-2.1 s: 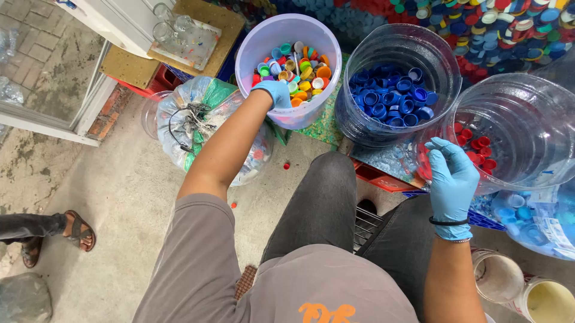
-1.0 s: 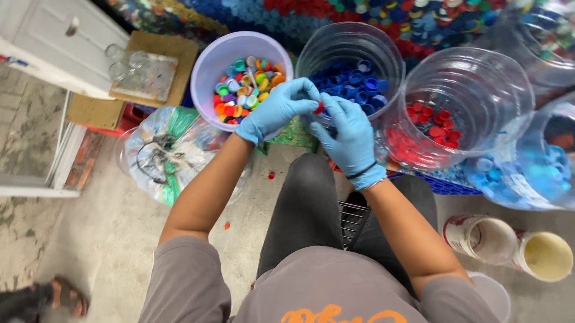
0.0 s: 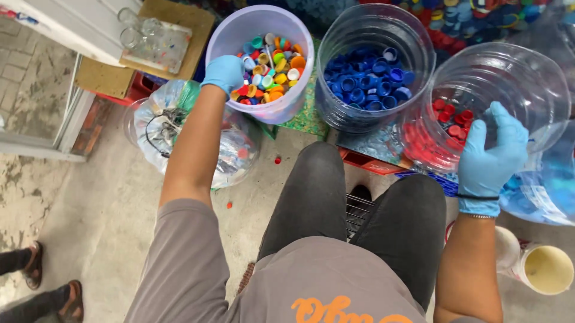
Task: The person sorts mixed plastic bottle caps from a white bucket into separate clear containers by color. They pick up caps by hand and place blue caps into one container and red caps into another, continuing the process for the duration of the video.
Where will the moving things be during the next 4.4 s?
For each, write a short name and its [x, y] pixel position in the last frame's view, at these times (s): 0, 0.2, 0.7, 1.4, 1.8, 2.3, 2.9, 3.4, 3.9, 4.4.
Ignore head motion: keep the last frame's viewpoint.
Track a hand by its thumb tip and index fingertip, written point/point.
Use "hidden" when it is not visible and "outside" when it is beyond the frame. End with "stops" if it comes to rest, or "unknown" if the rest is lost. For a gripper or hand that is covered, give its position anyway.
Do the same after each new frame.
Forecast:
red bottle cap: hidden hidden [263, 72] [423, 107] hidden hidden hidden hidden hidden hidden
green bottle cap: hidden hidden hidden hidden hidden hidden [258, 62] [271, 62] hidden hidden
left hand: [239, 74]/[238, 74] [241, 82]/[242, 74] [256, 74]/[251, 80] [337, 92]/[343, 89] [245, 64]/[245, 51] [249, 55]/[244, 56] [252, 66]/[262, 63] [268, 56]/[276, 55] [268, 64]/[274, 49] [285, 69]/[290, 62]
right hand: [483, 123]/[493, 106] [454, 128]/[461, 112] [368, 120]/[373, 101] [413, 115]/[425, 89] [504, 119]/[520, 98] [447, 137]/[451, 120] [436, 138]/[438, 123] [403, 134]/[406, 118] [397, 138]/[401, 121] [400, 143]/[404, 126]

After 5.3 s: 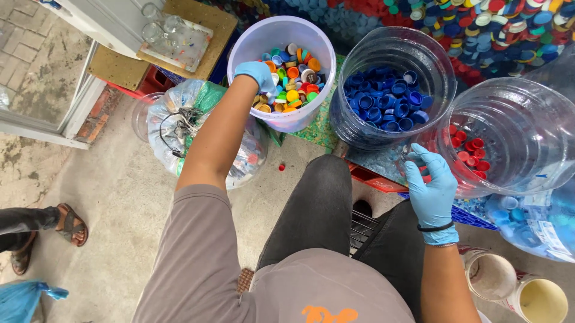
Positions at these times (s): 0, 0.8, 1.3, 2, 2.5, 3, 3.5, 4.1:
teal bottle cap: hidden hidden hidden hidden hidden hidden [302, 73] [463, 146]
left hand: [275, 92]/[266, 80] [279, 79]/[284, 73] [268, 81]/[273, 75] [275, 89]/[276, 84] [273, 92]/[269, 89] [272, 96]/[271, 93] [321, 84]/[319, 75] [372, 112]/[387, 63]
right hand: [409, 162]/[415, 146] [408, 162]/[413, 146] [405, 162]/[410, 146] [406, 162]/[411, 146] [400, 162]/[405, 144] [390, 160]/[395, 143] [372, 125]/[359, 115] [521, 129]/[478, 118]

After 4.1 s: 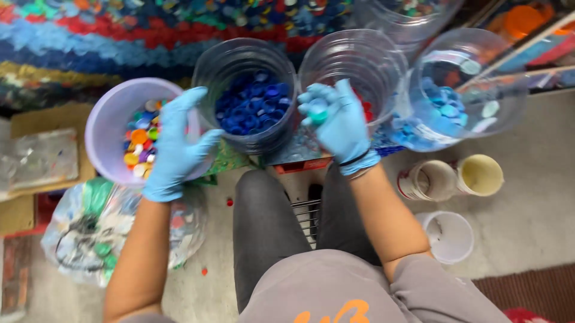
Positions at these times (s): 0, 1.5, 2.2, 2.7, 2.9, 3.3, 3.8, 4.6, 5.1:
teal bottle cap: hidden hidden hidden hidden [163, 125] [182, 132] [279, 137] hidden hidden
left hand: [221, 134]/[203, 91] [159, 136]/[149, 129] [166, 121]/[166, 113] [173, 124]/[165, 112] [170, 129]/[159, 122] [190, 139]/[182, 125] [262, 160]/[256, 125] [127, 139]/[132, 128] [145, 126]/[144, 118]
right hand: [343, 79]/[312, 87] [323, 128]/[313, 116] [334, 133]/[324, 122] [335, 134]/[325, 125] [328, 136]/[318, 128] [263, 154]/[257, 136] [276, 142]/[273, 127] [438, 94]/[445, 80] [383, 114]/[382, 97]

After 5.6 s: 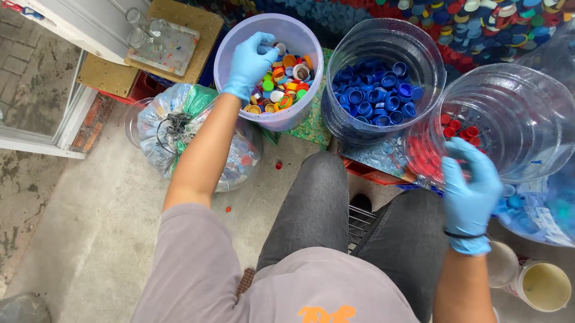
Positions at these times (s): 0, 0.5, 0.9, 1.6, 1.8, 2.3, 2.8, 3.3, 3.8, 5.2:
light blue bottle cap: [265, 49] [381, 136] hidden hidden hidden hidden hidden hidden hidden hidden
left hand: [278, 49]/[275, 41] [375, 143]/[387, 115] [324, 99]/[332, 86] [284, 74]/[288, 63] [288, 75]/[292, 69] [281, 56]/[284, 56] [382, 148]/[380, 148] [311, 90]/[318, 82] [312, 92]/[321, 82] [299, 82]/[301, 83]
right hand: [448, 158]/[452, 144] [373, 149]/[389, 128] outside [540, 179]/[548, 168] [503, 174]/[514, 157] [453, 166]/[459, 153] [371, 157]/[389, 132] outside outside [366, 146]/[368, 128]

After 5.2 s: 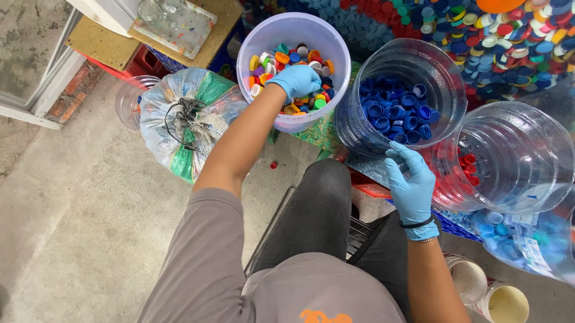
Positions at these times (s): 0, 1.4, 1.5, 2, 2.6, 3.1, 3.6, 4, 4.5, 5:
left hand: [319, 85]/[319, 86] [279, 96]/[274, 96] [277, 87]/[271, 80] [308, 85]/[296, 81] [304, 90]/[302, 86] [403, 178]/[410, 164] [318, 71]/[325, 66] [298, 84]/[308, 80] [307, 88]/[304, 86] [307, 87]/[307, 82]
right hand: [387, 160]/[392, 143] outside outside [492, 197]/[505, 186] [464, 194]/[475, 181] [400, 172]/[411, 161] outside outside [485, 196]/[490, 185] [451, 186]/[455, 173]

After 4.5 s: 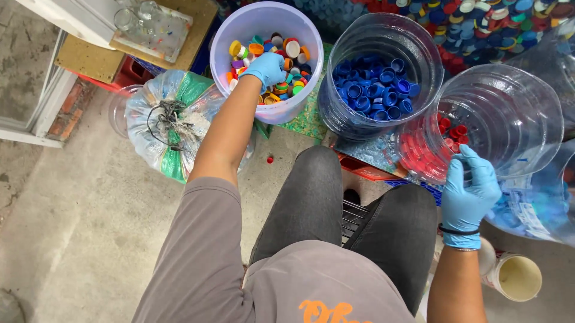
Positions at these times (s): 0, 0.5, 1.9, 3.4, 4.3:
left hand: [284, 75]/[281, 73] [282, 74]/[282, 69] [322, 79]/[332, 63] [258, 100]/[255, 100] [395, 132]/[426, 101]
right hand: [460, 159]/[463, 147] [424, 152]/[425, 139] outside [401, 149]/[404, 135] [380, 142]/[404, 114]

